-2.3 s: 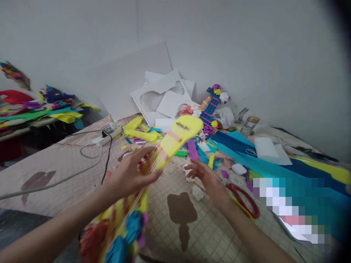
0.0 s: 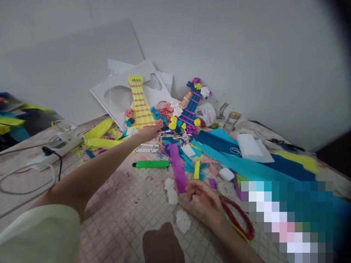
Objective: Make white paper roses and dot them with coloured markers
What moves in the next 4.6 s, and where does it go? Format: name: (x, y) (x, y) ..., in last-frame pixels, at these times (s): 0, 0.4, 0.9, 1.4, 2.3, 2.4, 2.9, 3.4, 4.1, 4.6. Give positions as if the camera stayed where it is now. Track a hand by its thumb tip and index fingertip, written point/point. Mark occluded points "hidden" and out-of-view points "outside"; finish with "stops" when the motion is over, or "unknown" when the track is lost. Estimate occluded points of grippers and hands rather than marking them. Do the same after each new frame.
white marker with pink tip: hidden hidden hidden hidden (192, 195) (190, 197) (194, 204) (233, 188) (228, 180) (213, 177)
small white marker cap: hidden hidden hidden hidden hidden hidden (171, 218) (155, 218) (130, 195) (130, 195)
white paper rose: (183, 221) (183, 221) (183, 221) (183, 221) (183, 221) (183, 221) (183, 221) (183, 221) (187, 224) (174, 197)
left hand: (158, 138)/(159, 134) (147, 150)/(149, 147) (146, 153)/(147, 149) (142, 155)/(143, 151) (181, 211)/(183, 213) (179, 216)/(183, 215) (175, 221)/(168, 237) (154, 213)/(143, 232) (183, 244)/(199, 230) (173, 198)/(178, 198)
right hand: (194, 197)/(188, 186) (195, 194)/(190, 183) (195, 192)/(190, 183) (195, 197)/(190, 186) (192, 194)/(192, 204) (191, 193)/(190, 200) (190, 197)/(189, 207) (226, 183)/(220, 195) (230, 174)/(225, 178) (206, 174)/(201, 164)

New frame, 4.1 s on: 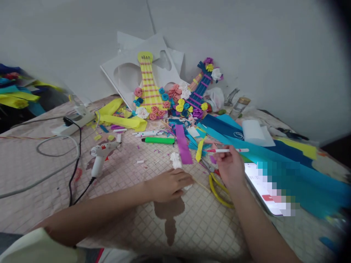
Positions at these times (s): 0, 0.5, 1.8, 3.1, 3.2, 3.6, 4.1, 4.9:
white marker with pink tip: (228, 150) (215, 145) (206, 159) (197, 165) (198, 165) (198, 166) (199, 164) (197, 166)
white paper rose: (188, 185) (178, 164) (172, 162) stops
left hand: (184, 195)/(198, 187) (179, 161)/(183, 164) (167, 160)/(171, 157) stops
right hand: (231, 145)/(226, 149) (209, 142)/(205, 136) (200, 157)/(195, 154) (188, 164)/(188, 161) (189, 164)/(189, 160) (189, 165)/(190, 161) (191, 163)/(191, 160) (190, 166)/(189, 163)

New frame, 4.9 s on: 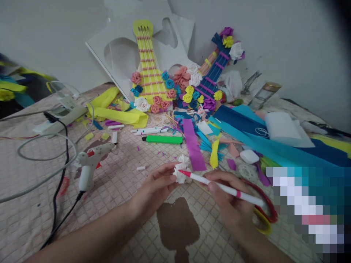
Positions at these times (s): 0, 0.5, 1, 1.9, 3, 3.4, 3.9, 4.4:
white paper rose: (181, 173) (179, 171) (178, 169) stops
left hand: (178, 177)/(180, 165) (176, 174)/(178, 164) (174, 173)/(176, 161) (175, 172)/(175, 162) (172, 167)/(174, 161) stops

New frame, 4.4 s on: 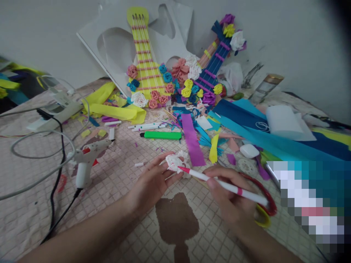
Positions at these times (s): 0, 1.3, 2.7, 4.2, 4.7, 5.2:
white marker with pink tip: (224, 185) (226, 183) (224, 178) stops
right hand: (208, 182)/(207, 178) (209, 178)/(209, 176) (210, 174)/(209, 171) (213, 172)/(212, 171) stops

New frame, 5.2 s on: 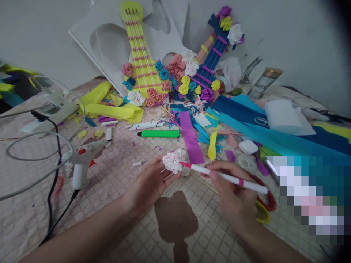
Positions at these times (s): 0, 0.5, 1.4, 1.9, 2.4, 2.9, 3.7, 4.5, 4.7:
white marker with pink tip: (224, 177) (227, 177) (225, 179) (222, 181) (220, 182) (221, 183) (225, 183) (224, 185) (222, 184)
right hand: (212, 171)/(210, 171) (213, 171)/(211, 169) (209, 174)/(208, 173) (206, 177)/(205, 176) (205, 179)/(203, 179) (207, 179)/(206, 178) (210, 179)/(209, 178) (208, 182)/(207, 181) (209, 181)/(207, 181)

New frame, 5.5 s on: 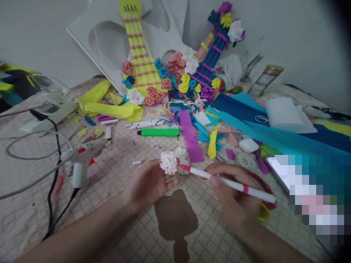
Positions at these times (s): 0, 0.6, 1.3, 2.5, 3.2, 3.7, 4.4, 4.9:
white marker with pink tip: (228, 183) (225, 186) (226, 186) (229, 181) (220, 189) (233, 179) (229, 164) (229, 165)
white paper rose: (169, 162) (173, 164) (175, 167) (176, 169) (176, 170) (173, 166) (174, 172) (167, 175)
left hand: (165, 160)/(172, 159) (167, 162)/(173, 160) (168, 164)/(174, 163) (170, 165)/(174, 164) (170, 166)/(172, 165) (167, 162)/(173, 161) (179, 182)/(179, 163) (167, 182)/(174, 168)
right hand: (212, 177)/(210, 176) (207, 183)/(205, 179) (208, 183)/(207, 177) (213, 177)/(212, 174) (205, 188)/(203, 182) (218, 173)/(218, 171) (220, 160)/(219, 161) (220, 159)/(218, 161)

